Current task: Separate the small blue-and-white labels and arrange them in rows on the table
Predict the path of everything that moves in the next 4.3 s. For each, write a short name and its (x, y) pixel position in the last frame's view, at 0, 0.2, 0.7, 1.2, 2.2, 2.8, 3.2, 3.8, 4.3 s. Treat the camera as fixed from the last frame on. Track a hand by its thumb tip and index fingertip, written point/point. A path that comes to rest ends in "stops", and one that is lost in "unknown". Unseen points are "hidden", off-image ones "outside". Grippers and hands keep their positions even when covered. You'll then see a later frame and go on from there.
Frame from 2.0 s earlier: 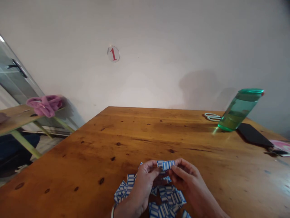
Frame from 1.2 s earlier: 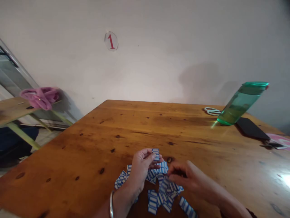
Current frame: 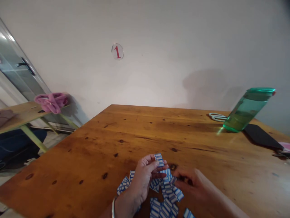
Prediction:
small stack of blue-and-white labels: (159, 160) (162, 163) (168, 166) (169, 167) (169, 168) (159, 159) (160, 160) (160, 161) (161, 162)
blue-and-white label piece: (173, 180) (172, 167) hidden hidden hidden hidden hidden hidden hidden
blue-and-white label piece: hidden hidden hidden hidden hidden hidden hidden (177, 190) (178, 170)
left hand: (162, 161)/(160, 160) (164, 163)/(164, 163) (171, 166)/(171, 168) (172, 167)/(174, 168) (171, 167)/(172, 169) (162, 158)/(162, 160) (163, 158)/(163, 161) (164, 160)/(163, 161) (164, 160)/(164, 163)
right hand: (175, 183)/(175, 189) (173, 166)/(172, 172) (170, 164)/(176, 174) (171, 165)/(177, 174) (171, 169)/(175, 177) (183, 190)/(175, 187) (185, 193)/(178, 188) (185, 193)/(180, 191) (174, 174)/(177, 176)

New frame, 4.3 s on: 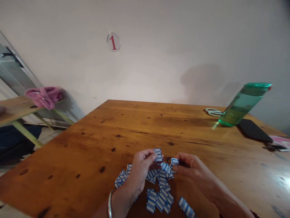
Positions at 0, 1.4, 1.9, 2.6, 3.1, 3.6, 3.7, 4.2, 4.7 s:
small stack of blue-and-white labels: (158, 155) (166, 160) (165, 160) (153, 149) stops
blue-and-white label strip: hidden hidden hidden hidden hidden (165, 204) (167, 203) (177, 211) (177, 210)
left hand: (161, 154)/(161, 156) (169, 161)/(170, 162) (169, 162)/(172, 164) (155, 149)/(155, 149) stops
right hand: (170, 166)/(173, 168) (167, 160)/(172, 168) (167, 160)/(172, 168) (170, 167)/(167, 171) (171, 199)/(159, 196) (175, 200)/(169, 200) (173, 196)/(170, 198) (173, 191)/(173, 199) (170, 168)/(166, 166)

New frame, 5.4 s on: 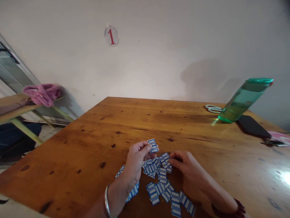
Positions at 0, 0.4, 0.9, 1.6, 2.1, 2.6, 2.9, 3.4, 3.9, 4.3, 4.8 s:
small stack of blue-and-white labels: (153, 145) (156, 148) (156, 150) (157, 151) (157, 152) (165, 158) (166, 158) (159, 151) (154, 146) (154, 147) (152, 144)
blue-and-white label piece: (165, 158) (164, 158) (167, 152) (169, 158) (171, 153) hidden hidden hidden hidden hidden hidden
blue-and-white label strip: hidden hidden hidden hidden hidden hidden hidden hidden hidden (162, 167) (169, 172)
left hand: (155, 145)/(154, 146) (158, 148)/(158, 149) (159, 149)/(159, 151) (161, 151)/(158, 153) (161, 151)/(159, 154) (168, 159)/(170, 161) (169, 159)/(172, 160) (162, 151)/(162, 155) (157, 146)/(155, 148) (157, 146)/(156, 148) (154, 144)/(153, 146)
right hand: (168, 159)/(169, 164) (166, 159)/(171, 169) (167, 153)/(170, 162) (168, 152)/(174, 163) (173, 148)/(175, 156) (168, 153)/(172, 159) (167, 153)/(172, 161) (166, 155)/(168, 163) (164, 165)/(161, 164) (166, 168)/(163, 167) (170, 166)/(170, 169)

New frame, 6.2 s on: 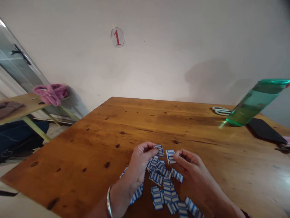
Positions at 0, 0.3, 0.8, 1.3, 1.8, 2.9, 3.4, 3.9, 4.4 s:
small stack of blue-and-white labels: (159, 150) (167, 158) (168, 158) (168, 160) (167, 158) (169, 156) (171, 155) (172, 158) (173, 160)
left hand: (161, 151)/(158, 150) (169, 158)/(163, 155) (171, 159)/(164, 157) (170, 160)/(165, 158) (168, 160)/(164, 158) (171, 160)/(167, 162) (173, 158)/(168, 163) (176, 161)/(169, 163) (178, 163)/(169, 165)
right hand: (173, 154)/(176, 161) (171, 155)/(174, 161) (170, 155)/(173, 167) (170, 156)/(174, 171) (167, 161)/(169, 166) (170, 156)/(172, 165) (172, 156)/(170, 160) (173, 158)/(168, 161) (174, 160)/(169, 161)

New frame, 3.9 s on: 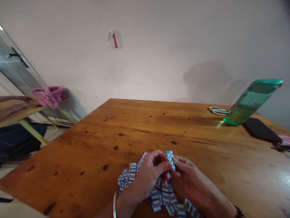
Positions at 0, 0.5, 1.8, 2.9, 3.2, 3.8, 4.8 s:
left hand: (174, 162)/(167, 164) (175, 164)/(167, 166) (174, 164)/(168, 168) (169, 157)/(167, 161) (166, 157)/(164, 163) (166, 156)/(166, 164) (161, 165)/(164, 148)
right hand: (171, 158)/(166, 162) (172, 161)/(167, 162) (172, 161)/(168, 164) (170, 157)/(169, 163) (169, 158)/(170, 166) (168, 159)/(170, 168) (175, 157)/(172, 158)

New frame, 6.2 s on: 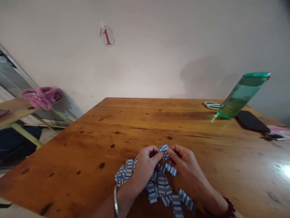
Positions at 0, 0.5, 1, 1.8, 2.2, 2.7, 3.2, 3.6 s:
small stack of blue-and-white labels: (164, 151) (152, 144) (145, 140) (139, 136) (139, 136) (140, 136) (148, 142) (149, 144)
blue-and-white label piece: hidden (169, 151) (160, 177) hidden hidden hidden hidden hidden
left hand: (164, 153)/(161, 157) (153, 144)/(150, 149) (146, 140)/(144, 145) (139, 136)/(137, 140) (139, 136)/(138, 141) (141, 137)/(140, 142) (149, 143)/(147, 147) (150, 144)/(148, 148)
right hand: (165, 149)/(165, 156) (167, 149)/(169, 156) (163, 173)/(166, 181) (168, 166)/(153, 163) (168, 163)/(155, 164) (161, 162)/(153, 161) (163, 163)/(155, 162) (163, 163)/(155, 162)

